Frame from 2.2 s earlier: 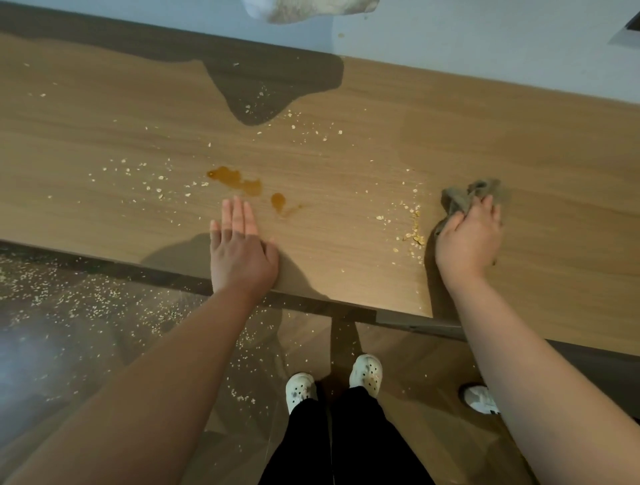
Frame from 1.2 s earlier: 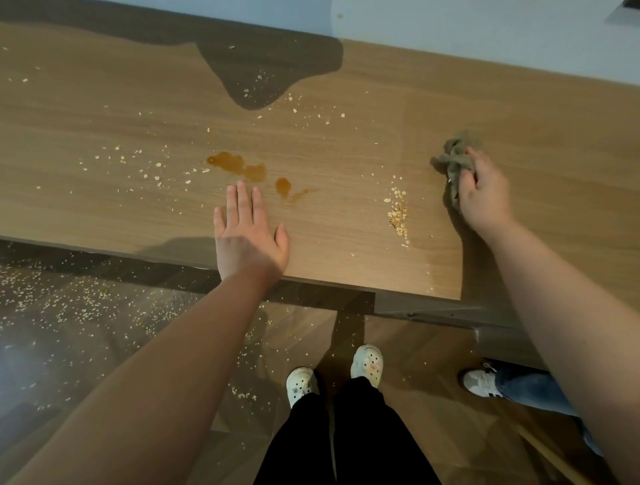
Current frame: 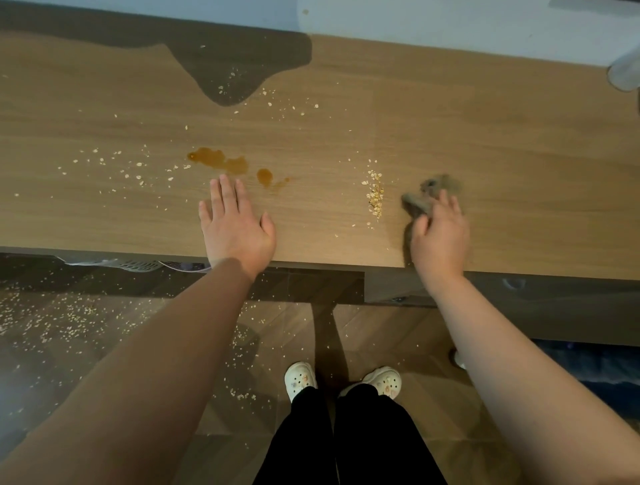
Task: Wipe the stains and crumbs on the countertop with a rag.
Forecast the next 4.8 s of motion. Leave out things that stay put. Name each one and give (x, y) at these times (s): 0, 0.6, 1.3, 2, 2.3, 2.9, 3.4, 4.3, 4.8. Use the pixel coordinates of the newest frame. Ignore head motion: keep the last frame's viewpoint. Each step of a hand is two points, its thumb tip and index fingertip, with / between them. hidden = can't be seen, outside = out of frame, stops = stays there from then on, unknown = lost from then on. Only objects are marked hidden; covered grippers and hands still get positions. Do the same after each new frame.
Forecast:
gray-green rag: (432, 197) (491, 217) (428, 157) (346, 167) (326, 232) (377, 207) (370, 215) (381, 173) (397, 153)
right hand: (426, 214)/(431, 195) (489, 231)/(496, 222) (422, 167)/(432, 155) (351, 170)/(337, 161) (335, 243)/(323, 234) (374, 205)/(370, 186) (384, 191)/(383, 177) (385, 182)/(398, 144) (390, 152)/(415, 136)

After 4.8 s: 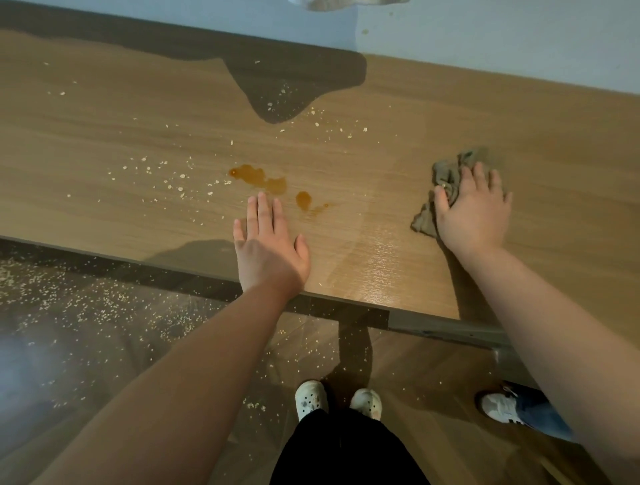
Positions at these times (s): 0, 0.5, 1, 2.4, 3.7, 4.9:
gray-green rag: (448, 186) (398, 213) (454, 225) (460, 246) (415, 230) (402, 167)
left hand: (297, 231)/(270, 194) (296, 232)/(269, 195) (297, 233)/(268, 196) (276, 237)/(272, 198) (275, 231)/(272, 190) (271, 212)/(230, 183)
right hand: (441, 186)/(470, 169) (405, 216)/(395, 192) (460, 238)/(472, 207) (464, 247)/(482, 231) (408, 226)/(433, 210) (407, 172)/(409, 152)

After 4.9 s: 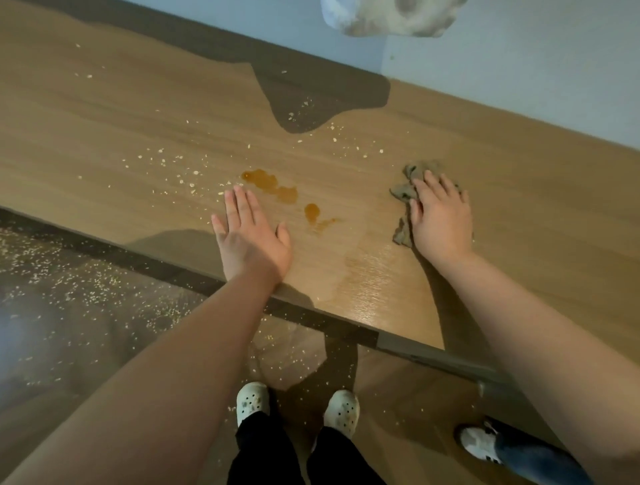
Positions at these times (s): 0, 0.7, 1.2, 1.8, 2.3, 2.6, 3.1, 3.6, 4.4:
gray-green rag: (413, 192) (419, 125) (397, 141) (364, 90) (339, 125) (423, 129) (368, 161) (478, 211) (403, 180)
right hand: (418, 197)/(422, 178) (427, 118)/(431, 111) (400, 137)/(391, 120) (364, 87)/(365, 78) (342, 110)/(333, 100) (422, 128)/(426, 113) (374, 148)/(369, 135) (470, 215)/(487, 201) (386, 191)/(412, 159)

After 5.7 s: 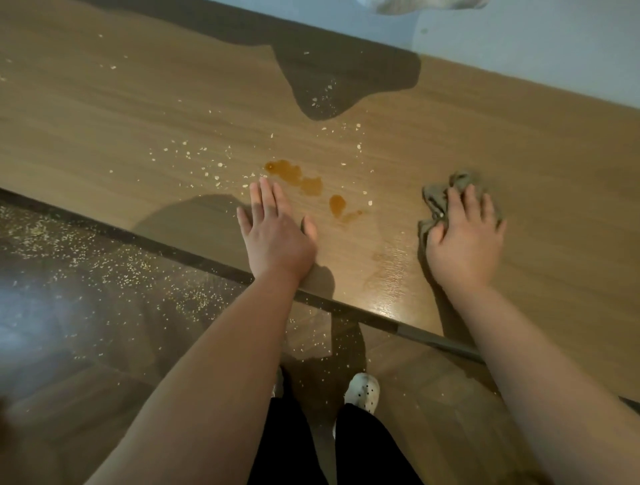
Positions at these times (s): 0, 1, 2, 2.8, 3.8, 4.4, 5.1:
gray-green rag: (447, 200) (440, 250) (366, 202) (359, 145) (360, 221) (343, 221) (371, 213)
left hand: (302, 215)/(267, 180) (300, 236)/(283, 190) (190, 193)/(152, 163) (191, 190)/(156, 158) (191, 191)/(162, 158) stops
right hand: (438, 222)/(453, 191) (428, 270)/(457, 243) (358, 220)/(385, 193) (350, 160)/(374, 135) (338, 236)/(376, 215) (301, 236)/(348, 214) (353, 225)/(388, 215)

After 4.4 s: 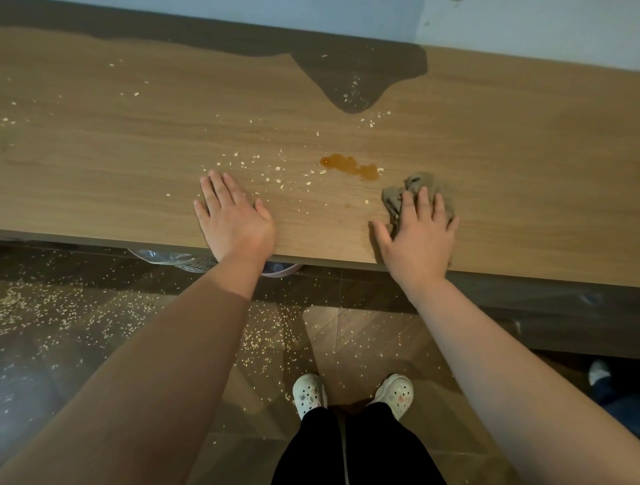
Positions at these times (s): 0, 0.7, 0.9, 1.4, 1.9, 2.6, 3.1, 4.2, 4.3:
gray-green rag: (411, 196) (430, 185) (396, 148) (412, 93) (398, 75) (333, 91) (303, 84) (360, 69) (344, 76)
left hand: (254, 198)/(218, 172) (255, 198)/(218, 171) (253, 193)/(216, 172) (252, 182)/(209, 163) stops
right hand: (377, 217)/(409, 190) (418, 199)/(444, 185) (387, 156)/(408, 142) (410, 98)/(423, 89) (402, 78)/(405, 72) (344, 89)/(334, 80) (312, 79)/(302, 79) (368, 61)/(364, 63) (351, 67)/(347, 69)

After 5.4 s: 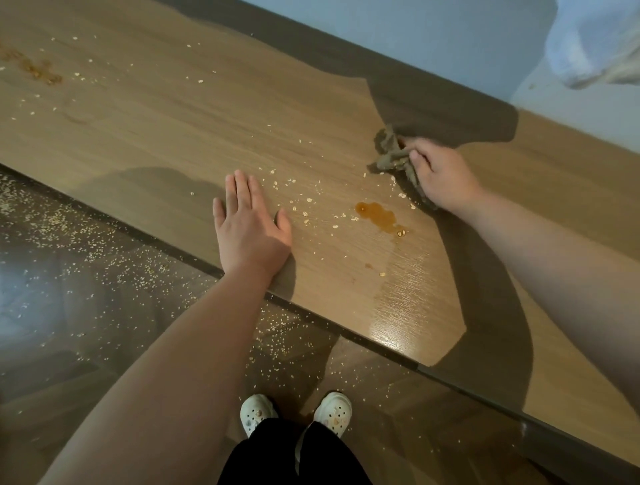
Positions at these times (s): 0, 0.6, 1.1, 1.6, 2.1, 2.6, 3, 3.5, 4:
gray-green rag: (397, 158) (447, 166) (427, 184) (418, 207) (454, 202) (451, 201) (422, 193) (432, 186) (422, 185)
left hand: (277, 207)/(243, 171) (277, 207)/(243, 172) (278, 209)/(243, 173) (279, 208)/(244, 173) (286, 207)/(245, 172) (237, 194)/(221, 150) stops
right hand: (412, 152)/(400, 148) (458, 162)/(454, 160) (442, 180)/(435, 175) (437, 205)/(433, 189) (462, 202)/(473, 192) (442, 203)/(474, 207) (423, 189)/(437, 194) (432, 183)/(443, 189) (430, 179)/(428, 185)

